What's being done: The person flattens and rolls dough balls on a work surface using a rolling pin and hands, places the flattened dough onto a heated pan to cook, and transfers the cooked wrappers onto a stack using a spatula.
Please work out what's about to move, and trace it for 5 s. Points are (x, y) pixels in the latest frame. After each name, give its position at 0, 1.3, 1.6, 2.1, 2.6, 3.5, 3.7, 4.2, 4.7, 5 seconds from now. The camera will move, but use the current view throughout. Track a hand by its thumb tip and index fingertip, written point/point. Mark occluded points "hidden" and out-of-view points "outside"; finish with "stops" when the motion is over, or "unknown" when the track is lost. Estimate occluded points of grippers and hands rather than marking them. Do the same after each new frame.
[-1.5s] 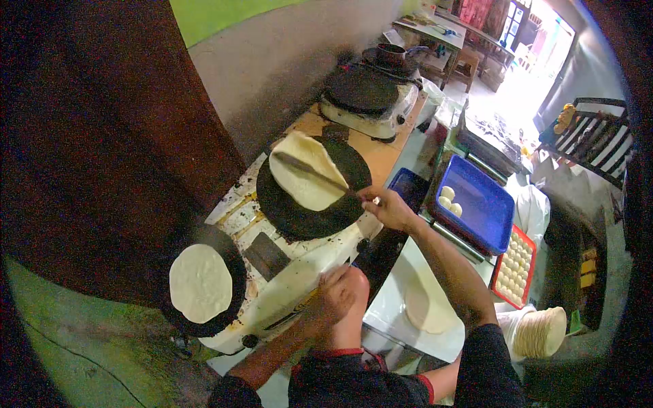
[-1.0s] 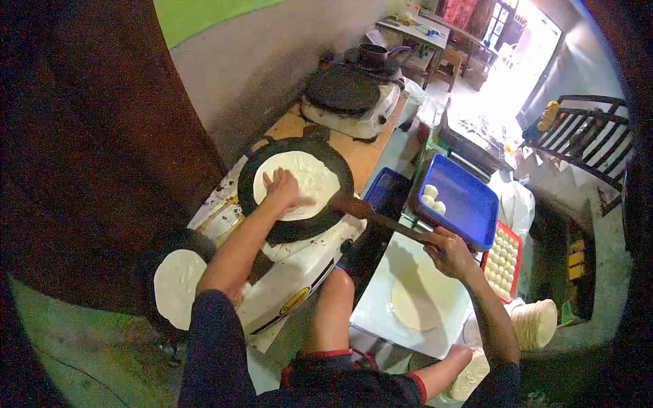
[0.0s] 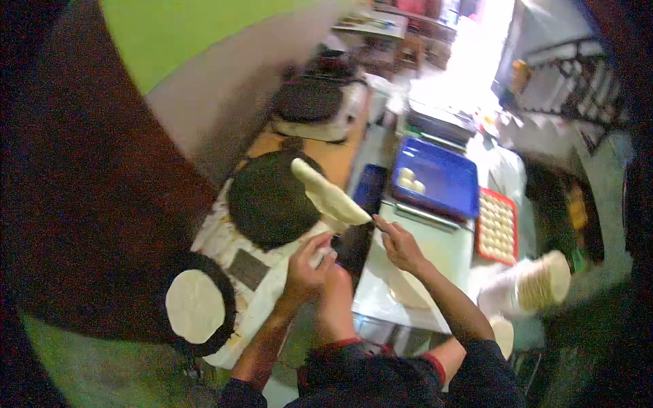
long wooden spatula: (355, 209) (502, 352) (501, 347) (505, 342) stops
thin round dough wrapper: (330, 195) (497, 344) (493, 340) stops
thin round dough wrapper: (418, 275) (418, 275) (418, 275) (418, 275) (418, 275) (422, 278) (424, 291) (354, 255) (267, 169) (275, 194)
clear plastic sheet: (414, 275) (414, 275) (414, 275) (416, 275) (442, 194) (433, 187) stops
left hand: (337, 256)/(332, 235) (474, 363)/(488, 353) (473, 341)/(483, 329) (420, 270)/(422, 260) (443, 222)/(447, 208) (400, 259)/(396, 260) (407, 282)/(404, 287) (327, 231)/(331, 241) (258, 192)/(256, 197) (269, 200)/(265, 187)
right hand: (386, 237)/(378, 218) (486, 382)/(486, 381) (483, 375)/(487, 374) (487, 321)/(487, 317) (420, 240)/(418, 240) (433, 256)/(416, 247) (444, 278)/(422, 267) (380, 226)/(357, 207) (304, 186)/(291, 179) (280, 192)/(278, 177)

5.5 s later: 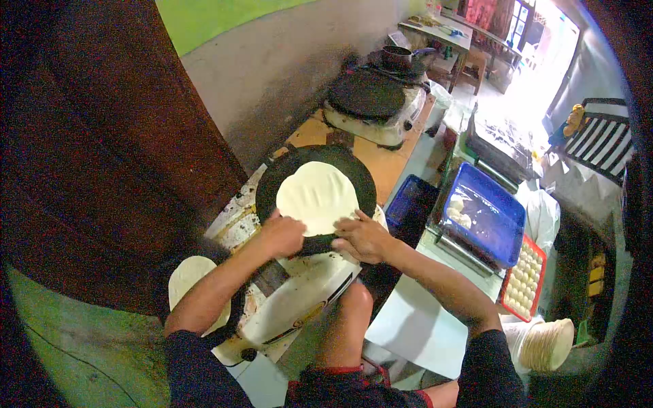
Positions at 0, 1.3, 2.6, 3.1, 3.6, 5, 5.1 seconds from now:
steel rolling pin: (464, 255) (464, 255) (464, 255) (464, 255) (464, 255) (444, 299) (444, 303)
pale piece of dough: (456, 204) (456, 204) (437, 311) stops
clear plastic sheet: (480, 224) (480, 224) (484, 263) (468, 291) (450, 320) (438, 311) (438, 311)
left hand: (297, 234)/(302, 226) (424, 258)/(418, 238) (471, 250)/(477, 248) (443, 275)/(450, 274) (405, 308)/(411, 308) (398, 351)/(404, 350) (396, 353)/(404, 349)
right hand: (332, 242)/(333, 226) (480, 213)/(489, 197) (432, 307)/(441, 289) (415, 319)/(436, 299) (451, 327)/(454, 315) (440, 298)/(453, 284) (437, 305)/(452, 287)

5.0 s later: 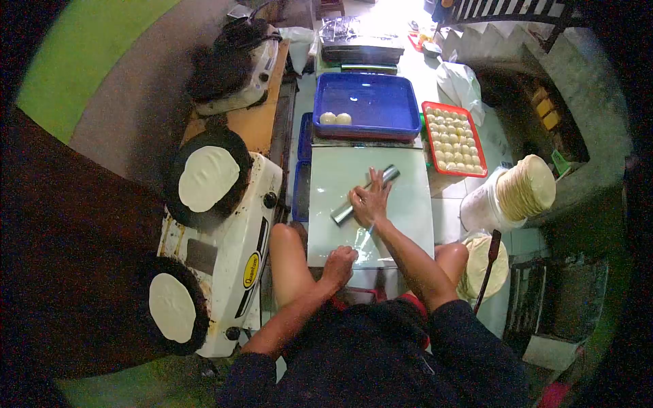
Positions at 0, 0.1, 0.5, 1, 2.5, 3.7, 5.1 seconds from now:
long wooden spatula: (488, 270) (488, 270) (488, 270) (488, 270) (488, 270) (221, 314) (208, 291)
steel rolling pin: (364, 195) (367, 198) (368, 200) (368, 192) (372, 154) stops
left hand: (348, 263)/(352, 260) (349, 266)/(353, 259) (348, 264)/(354, 260) (349, 266)/(353, 258) (385, 206)/(380, 182) (269, 297)/(264, 288) (145, 308)/(138, 303)
right hand: (354, 195)/(355, 175) (355, 202)/(357, 179) (359, 202)/(360, 183) (363, 188)/(367, 172) (454, 193)/(463, 178) (254, 309)/(242, 307) (226, 288)/(219, 284)

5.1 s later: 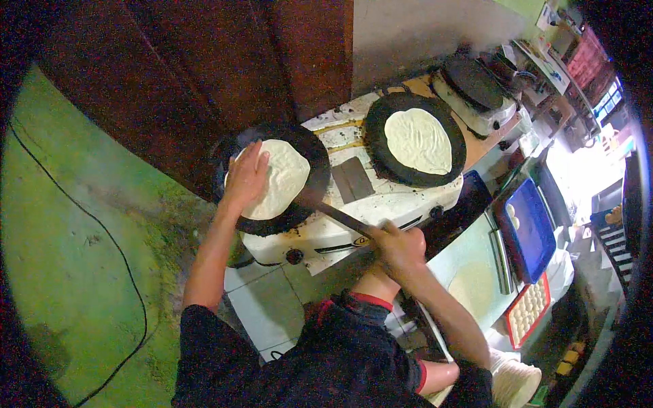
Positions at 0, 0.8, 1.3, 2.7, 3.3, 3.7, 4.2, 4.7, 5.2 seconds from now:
long wooden spatula: (344, 218) (488, 394) outside (462, 396) stops
thin round dough wrapper: (269, 180) (512, 378) (463, 405) (469, 392) stops
pale piece of dough: (470, 293) (470, 293) (470, 293) (470, 293) (470, 293) (470, 295) (472, 300) (423, 281) (271, 172)
clear plastic sheet: (468, 289) (468, 289) (468, 289) (466, 298) (540, 250) (523, 236) stops
left hand: (265, 157)/(258, 143) (490, 333)/(491, 330) (481, 397)/(476, 394) (456, 304)/(460, 299) (549, 265)/(556, 260) (481, 268)/(488, 261) (476, 277)/(470, 275) (412, 263)/(404, 264) (256, 210)/(257, 204)
right hand: (376, 241)/(371, 230) outside outside (433, 400)/(438, 399) (498, 278)/(495, 281) (485, 278)/(487, 273) (489, 301)/(482, 283) (448, 277)/(435, 241) (309, 192)/(302, 187)

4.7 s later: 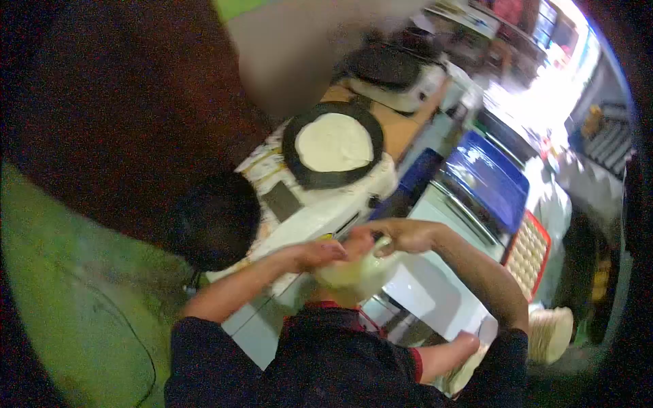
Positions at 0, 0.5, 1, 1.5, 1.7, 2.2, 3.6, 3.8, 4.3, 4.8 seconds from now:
pale piece of dough: (356, 269) (210, 215) (211, 221) (217, 219) (215, 218) (218, 219) stops
pale piece of dough: (469, 181) (469, 181) (469, 181) (469, 181) (469, 181) (469, 181) (469, 181) (468, 180) (457, 241) (451, 257)
clear plastic sheet: (484, 189) (484, 189) (484, 189) (484, 189) (484, 189) (484, 189) (484, 189) (445, 252) (479, 213) (483, 226)
left hand: (345, 256)/(344, 260) (207, 249)/(208, 244) (219, 252)/(221, 248) (217, 213)/(208, 203) (217, 216)/(206, 205) (212, 232)/(198, 221) (435, 204)/(424, 183) (437, 220)/(441, 201) (461, 200)/(460, 196) (472, 211)/(475, 207)
right hand: (374, 258)/(353, 228) (246, 222)/(240, 220) (232, 249)/(241, 245) (224, 237)/(229, 212) (226, 247)/(231, 224) (218, 222)/(228, 198) (501, 192)/(505, 192) (464, 181)/(468, 186) (450, 247)/(451, 237) (425, 247)/(446, 229)

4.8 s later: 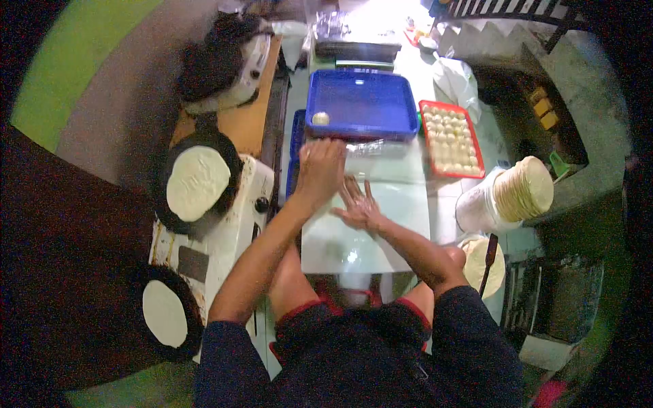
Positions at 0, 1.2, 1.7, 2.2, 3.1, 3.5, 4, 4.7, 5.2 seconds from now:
steel rolling pin: (363, 149) (359, 211) (357, 193) (363, 206) (362, 198) (365, 207) (367, 198) (354, 151) (354, 151)
clear plastic sheet: (373, 155) (365, 212) stops
left hand: (341, 158)/(342, 151) (351, 269)/(356, 264) (353, 269)/(357, 264) (351, 270)/(356, 268) (350, 271)/(356, 265) (351, 271)/(357, 266) (354, 273)/(357, 267) (384, 212)/(376, 186) (358, 220)/(344, 193)
right hand: (333, 212)/(342, 181) (350, 223)/(345, 202) (346, 207)/(343, 186) (352, 208)/(352, 189) (355, 196)/(359, 177) (351, 217)/(342, 200) (366, 213)/(359, 190) (474, 244)/(493, 231) (477, 302)/(483, 293)

